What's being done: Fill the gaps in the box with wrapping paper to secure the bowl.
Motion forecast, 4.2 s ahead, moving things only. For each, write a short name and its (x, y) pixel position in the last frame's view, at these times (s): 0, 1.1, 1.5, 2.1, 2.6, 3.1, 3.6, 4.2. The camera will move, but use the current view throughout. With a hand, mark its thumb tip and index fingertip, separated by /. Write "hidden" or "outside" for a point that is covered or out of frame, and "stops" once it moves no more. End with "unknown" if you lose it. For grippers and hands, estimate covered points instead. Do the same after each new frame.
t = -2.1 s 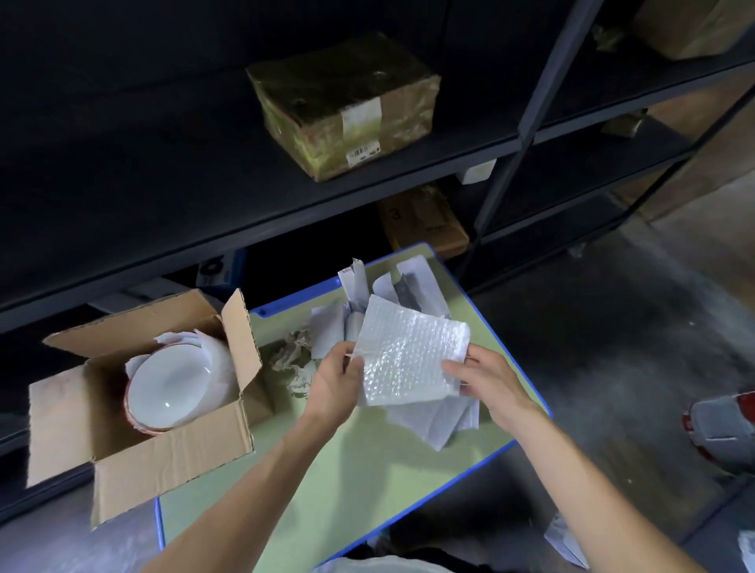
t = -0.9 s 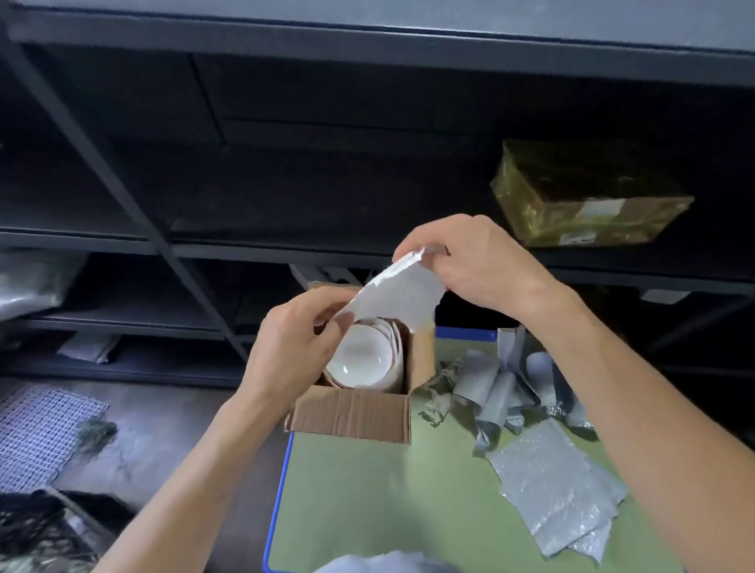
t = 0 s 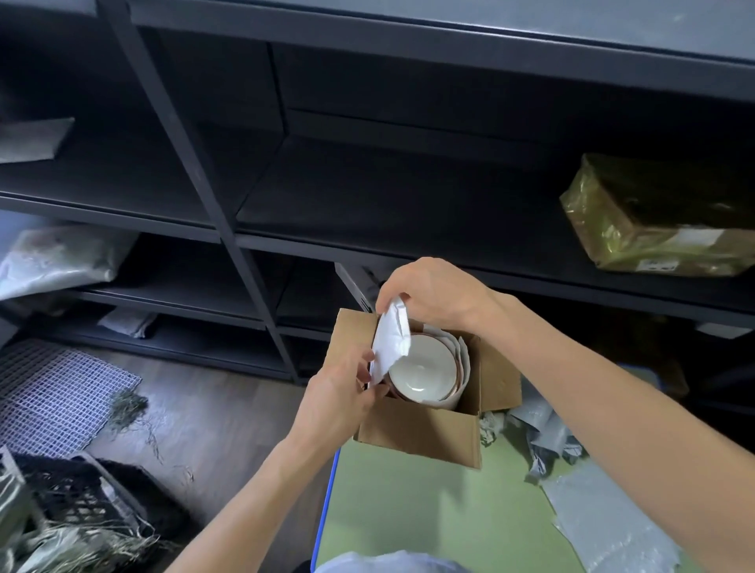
white bubble wrap sheet: (390, 338) (377, 344) (380, 345) (380, 341) (388, 333) (396, 325) (398, 330) (404, 328)
left hand: (384, 382)/(376, 359) (366, 362)/(366, 359) (366, 370)/(366, 371) (373, 361)/(370, 348) (369, 344)/(374, 333) (377, 329)/(376, 335) (388, 333)/(385, 337) (386, 327)/(381, 340)
right hand: (403, 303)/(380, 313) (393, 325)/(369, 326) (399, 329)/(379, 332) (404, 321)/(397, 322) (422, 334)/(413, 328) (433, 330)/(424, 322) (427, 338)/(423, 327) (442, 332)/(442, 329)

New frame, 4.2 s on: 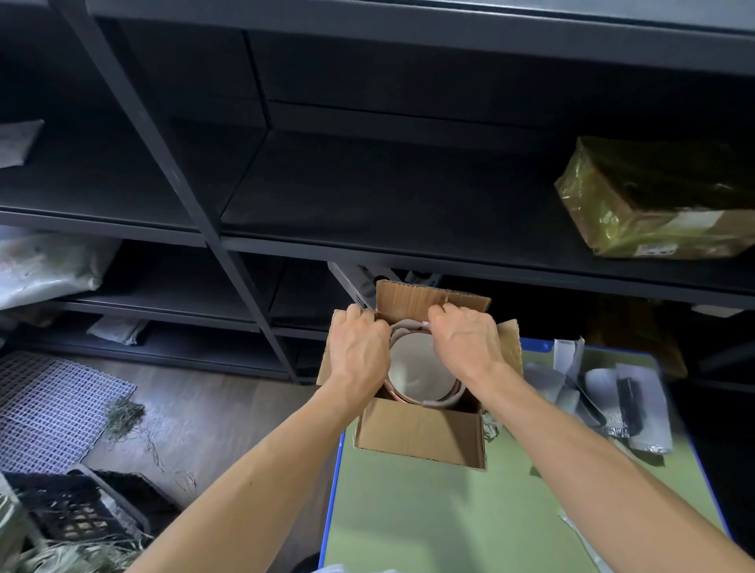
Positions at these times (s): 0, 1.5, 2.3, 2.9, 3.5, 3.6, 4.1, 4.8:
white bubble wrap sheet: (401, 327) (403, 328) (403, 327) (383, 339) stops
white bubble wrap sheet: (579, 523) (579, 523) (579, 523) (579, 523) (579, 523) (579, 523) (736, 533) outside
left hand: (382, 327)/(378, 341) (396, 319)/(395, 322) (395, 317)/(390, 332) (496, 409)/(487, 419) (599, 494)/(592, 472) (613, 505)/(606, 481) (593, 511)/(598, 460) (605, 462)/(603, 470)
right hand: (440, 329)/(440, 327) (421, 329)/(421, 326) (463, 329)/(458, 333) (520, 367)/(517, 372) (619, 517)/(616, 487) (633, 533)/(640, 504) (641, 540)/(684, 511) (685, 514)/(687, 500)

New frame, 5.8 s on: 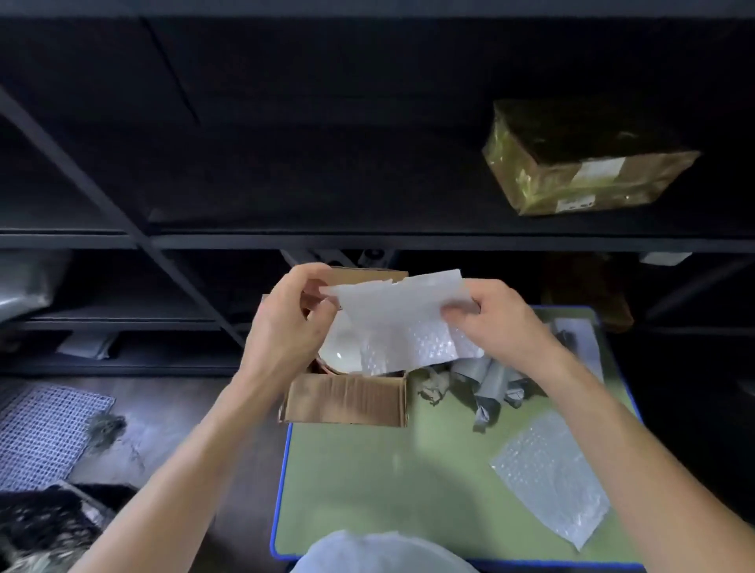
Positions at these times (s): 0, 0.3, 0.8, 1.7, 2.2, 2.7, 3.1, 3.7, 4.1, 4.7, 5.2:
white bubble wrap sheet: (401, 321) (340, 291) (287, 301) (296, 295) (294, 304) (289, 327) (292, 334) (293, 317) (298, 329) (300, 344) (302, 355)
left hand: (331, 300)/(334, 274) (307, 306)/(310, 303) (270, 334)/(283, 329) (301, 353)/(303, 356) (300, 356)/(303, 371) (302, 368)/(306, 386) (291, 347)/(263, 356) (302, 328)/(298, 320) (304, 301)/(286, 321) (298, 317)/(297, 322) (293, 314)/(296, 327)
right hand: (447, 307)/(426, 306) (374, 263)/(351, 272) (308, 253)/(281, 271) (322, 259)/(297, 267) (312, 269)/(295, 279) (300, 293)/(281, 313) (306, 308)/(286, 323) (297, 361)/(304, 348) (316, 353)/(308, 337) (339, 361)/(323, 355) (358, 364)/(343, 365)

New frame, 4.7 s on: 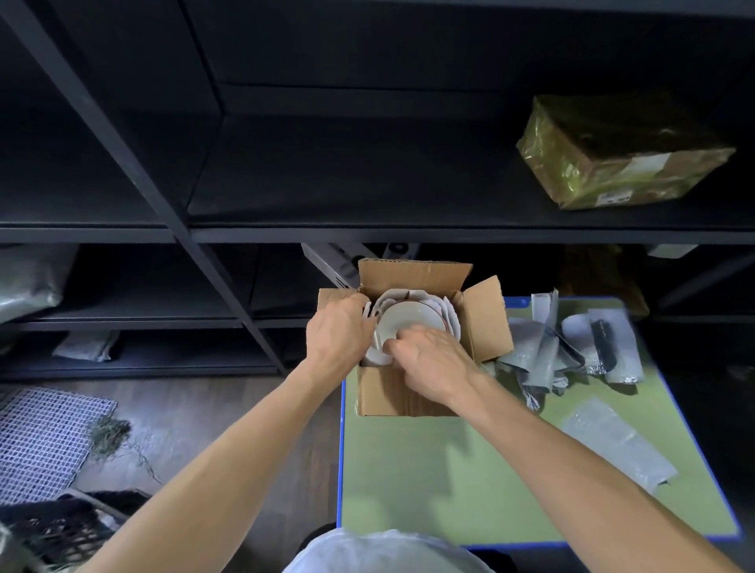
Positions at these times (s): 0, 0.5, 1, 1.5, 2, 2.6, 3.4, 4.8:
left hand: (364, 310)/(362, 316) (361, 307)/(362, 320) (360, 309)/(357, 323) (364, 311)/(353, 324) (362, 307)/(354, 322) (366, 318)/(360, 326) (342, 323)/(356, 327) (549, 419)/(548, 394)
right hand: (412, 353)/(392, 348) (433, 355)/(416, 357) (403, 353)/(398, 358) (412, 356)/(407, 358) (417, 353)/(401, 351) (426, 357)/(415, 361) (423, 350)/(408, 353) (571, 416)/(561, 388)

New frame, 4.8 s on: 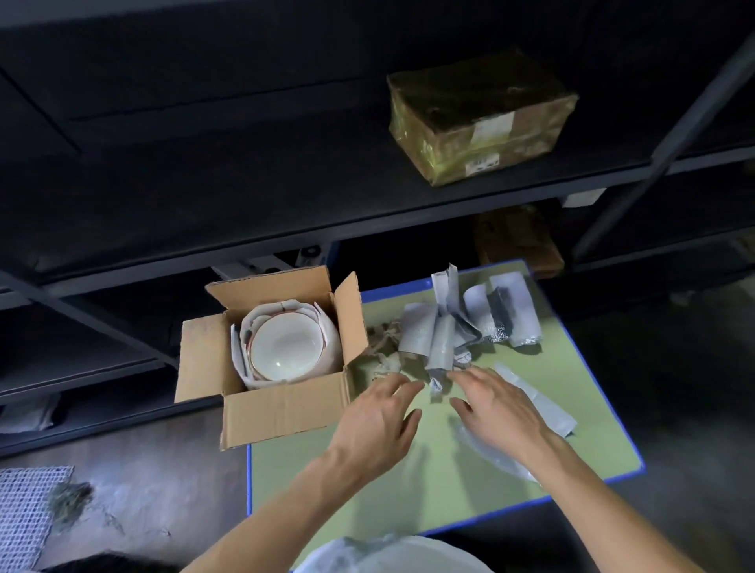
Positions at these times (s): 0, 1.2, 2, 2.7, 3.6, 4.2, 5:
folded silvery wrap piece: (449, 298) (444, 304) (462, 302) (446, 291) (341, 299) (356, 311) (347, 309)
left hand: (418, 407)/(422, 380) (450, 328)/(452, 315) (456, 294)/(451, 316) (420, 306)/(435, 296) (296, 274)/(302, 264) (301, 334)/(300, 316) (308, 322)/(316, 301)
right hand: (453, 396)/(446, 369) (484, 320)/(485, 321) (506, 322)/(513, 324) (438, 301)/(433, 284) (306, 273)/(299, 259) (335, 307)/(315, 289) (326, 309)/(321, 291)

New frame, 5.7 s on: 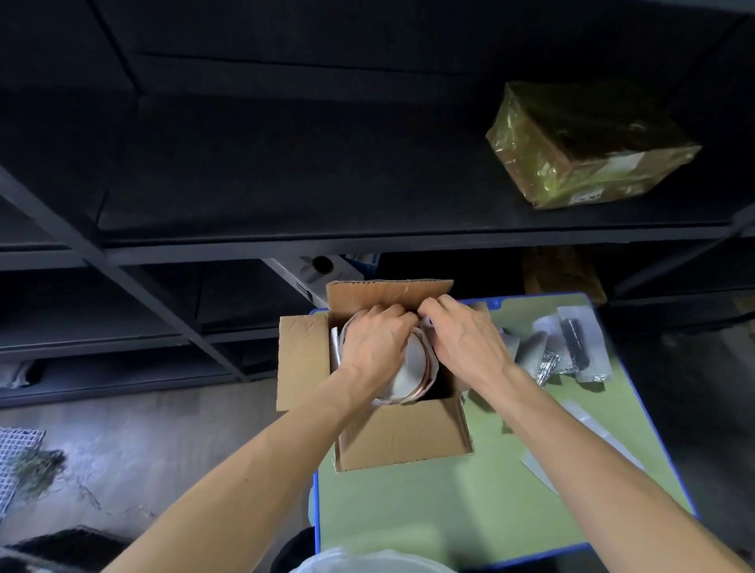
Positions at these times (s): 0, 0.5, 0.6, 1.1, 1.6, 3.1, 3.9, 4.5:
white bubble wrap sheet: (336, 348) (336, 348) (336, 348) (340, 343) (346, 346) (335, 339) stops
left hand: (405, 328)/(412, 322) (419, 359)/(413, 324) (416, 358)/(412, 323) (348, 366)/(342, 361) (367, 378)/(347, 368) (335, 368)/(340, 336) (333, 366)/(344, 341) (335, 366)/(342, 347)
right hand: (432, 320)/(429, 319) (429, 322)/(424, 312) (432, 325)/(424, 312) (437, 326)/(422, 307) (447, 323)/(427, 301) (351, 330)/(318, 326) (354, 326)/(339, 324) (351, 329)/(330, 323)

